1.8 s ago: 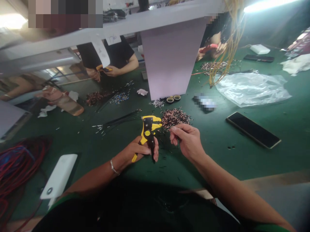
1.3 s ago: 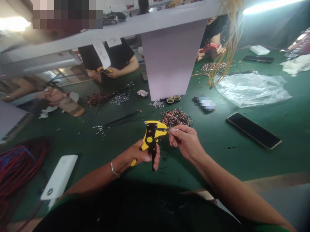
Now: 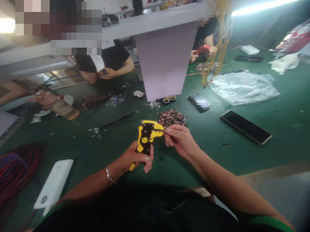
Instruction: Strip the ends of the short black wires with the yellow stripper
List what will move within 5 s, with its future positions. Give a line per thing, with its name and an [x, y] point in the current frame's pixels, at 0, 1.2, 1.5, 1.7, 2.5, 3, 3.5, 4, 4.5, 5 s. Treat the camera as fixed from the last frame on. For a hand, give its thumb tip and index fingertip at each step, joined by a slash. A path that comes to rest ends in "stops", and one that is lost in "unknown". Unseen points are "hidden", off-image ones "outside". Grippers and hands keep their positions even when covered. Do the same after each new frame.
yellow and black wire stripper: [145, 139] [136, 129] [136, 129] [142, 132] [147, 138] [147, 140] [149, 139] [144, 134] [145, 136] [146, 138]
short black wire: [164, 131] [155, 142] [164, 132] [164, 132] [155, 141] [155, 141] [154, 142] [159, 134] [156, 137] [162, 130]
left hand: [151, 159]/[151, 155] [146, 145]/[145, 140] [145, 146]/[146, 140] [147, 151]/[152, 142] [155, 157]/[156, 155] [156, 155]/[152, 155] [156, 153]/[150, 152] [146, 154]/[154, 147] [147, 158]/[154, 150] [146, 161]/[155, 153]
right hand: [165, 129]/[167, 133] [155, 142]/[159, 146] [164, 132]/[167, 136] [166, 131]/[167, 135] [158, 141]/[156, 147] [157, 143]/[155, 148] [157, 142]/[154, 147] [161, 134]/[161, 137] [157, 138]/[157, 141] [163, 130]/[165, 135]

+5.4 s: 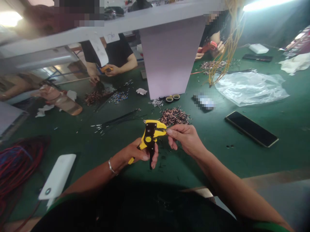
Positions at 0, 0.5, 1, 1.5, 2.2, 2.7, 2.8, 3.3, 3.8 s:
right hand: [166, 131]/[168, 137] [165, 130]/[168, 138] [167, 129]/[167, 134] [169, 130]/[166, 128] [167, 132]/[169, 131] stops

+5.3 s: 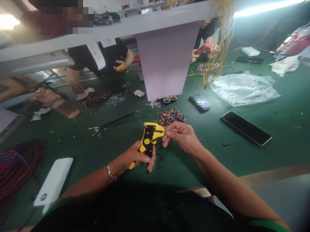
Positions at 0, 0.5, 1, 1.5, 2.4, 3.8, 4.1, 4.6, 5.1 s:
yellow and black wire stripper: [147, 140] [147, 141] [147, 143] [147, 141] [147, 141] [140, 130] [140, 131] [139, 130] [142, 133]
short black wire: [165, 132] [165, 132] [166, 134] [164, 132] [165, 132] [153, 145] [152, 145] [152, 145] [160, 135]
left hand: [150, 161]/[154, 156] [154, 161]/[153, 158] [153, 164]/[152, 160] [151, 163]/[156, 157] [152, 162]/[153, 158] [150, 145]/[150, 142] [151, 149]/[150, 143] [148, 148]/[149, 142] [149, 153]/[152, 142]
right hand: [165, 133]/[167, 134] [165, 133]/[167, 133] [167, 134]/[168, 135] [166, 133]/[168, 134] [166, 133]/[168, 133] [154, 147]/[155, 147] [154, 147]/[155, 147] [152, 148]/[155, 148] [161, 135]/[164, 137]

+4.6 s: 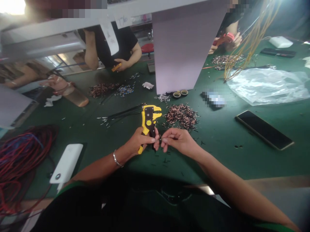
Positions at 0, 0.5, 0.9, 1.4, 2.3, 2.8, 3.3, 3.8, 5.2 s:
yellow and black wire stripper: [149, 122] [152, 126] [157, 131] [158, 134] [157, 135] [157, 135] [159, 134] [158, 132] [158, 128]
short black wire: [161, 139] [171, 129] [168, 131] [165, 134] [165, 135] [165, 135] [166, 135] [164, 133] [172, 128]
left hand: [157, 141]/[158, 135] [159, 146]/[161, 136] [162, 152]/[164, 143] [164, 152]/[163, 149] [166, 150]/[161, 148] [166, 150]/[159, 147] [164, 149]/[158, 146] [165, 150]/[163, 148] [155, 154]/[171, 134]
right hand: [162, 141]/[164, 141] [172, 129]/[174, 131] [171, 132]/[170, 135] [168, 135]/[167, 139] [168, 136]/[167, 140] [168, 136]/[167, 140] [168, 135]/[167, 138] [168, 134]/[167, 138] [176, 129]/[175, 132]

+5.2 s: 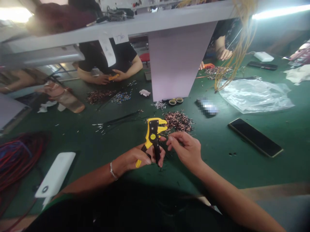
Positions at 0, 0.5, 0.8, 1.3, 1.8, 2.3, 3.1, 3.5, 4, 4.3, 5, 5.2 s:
short black wire: [167, 136] [164, 141] [164, 143] [164, 143] [163, 143] [162, 143] [162, 144] [161, 144] [161, 142] [161, 141] [165, 140] [165, 139]
left hand: [150, 164]/[166, 142] [152, 166]/[161, 152] [152, 166]/[160, 154] [153, 166]/[161, 154] [153, 167]/[161, 157] [153, 167]/[160, 160] [155, 166]/[159, 160] [158, 162]/[158, 158] [160, 158]/[155, 155] [159, 155]/[155, 151] [149, 160]/[161, 146] [150, 162]/[162, 146]
right hand: [171, 137]/[170, 140] [168, 139]/[165, 144] [166, 141]/[164, 146] [166, 142]/[164, 147] [167, 142]/[164, 146] [165, 145]/[163, 148] [165, 146]/[163, 148] [164, 145]/[162, 148] [164, 143]/[162, 147] [165, 142]/[163, 146] [167, 139]/[167, 144] [168, 139]/[167, 144]

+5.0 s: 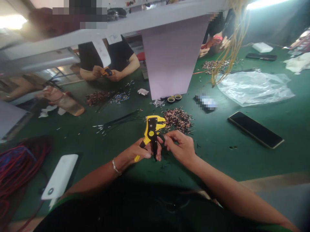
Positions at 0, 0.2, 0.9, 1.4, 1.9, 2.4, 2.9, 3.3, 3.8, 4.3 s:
yellow and black wire stripper: [152, 133] [153, 134] [154, 136] [154, 138] [154, 139] [156, 138] [155, 137] [154, 138] [152, 135] [146, 128]
left hand: [149, 158]/[161, 143] [150, 160]/[161, 144] [153, 162]/[160, 149] [155, 160]/[158, 154] [158, 157]/[157, 154] [159, 153]/[155, 150] [159, 155]/[160, 153] [161, 153]/[154, 150] [159, 154]/[159, 145] [151, 144]/[155, 135]

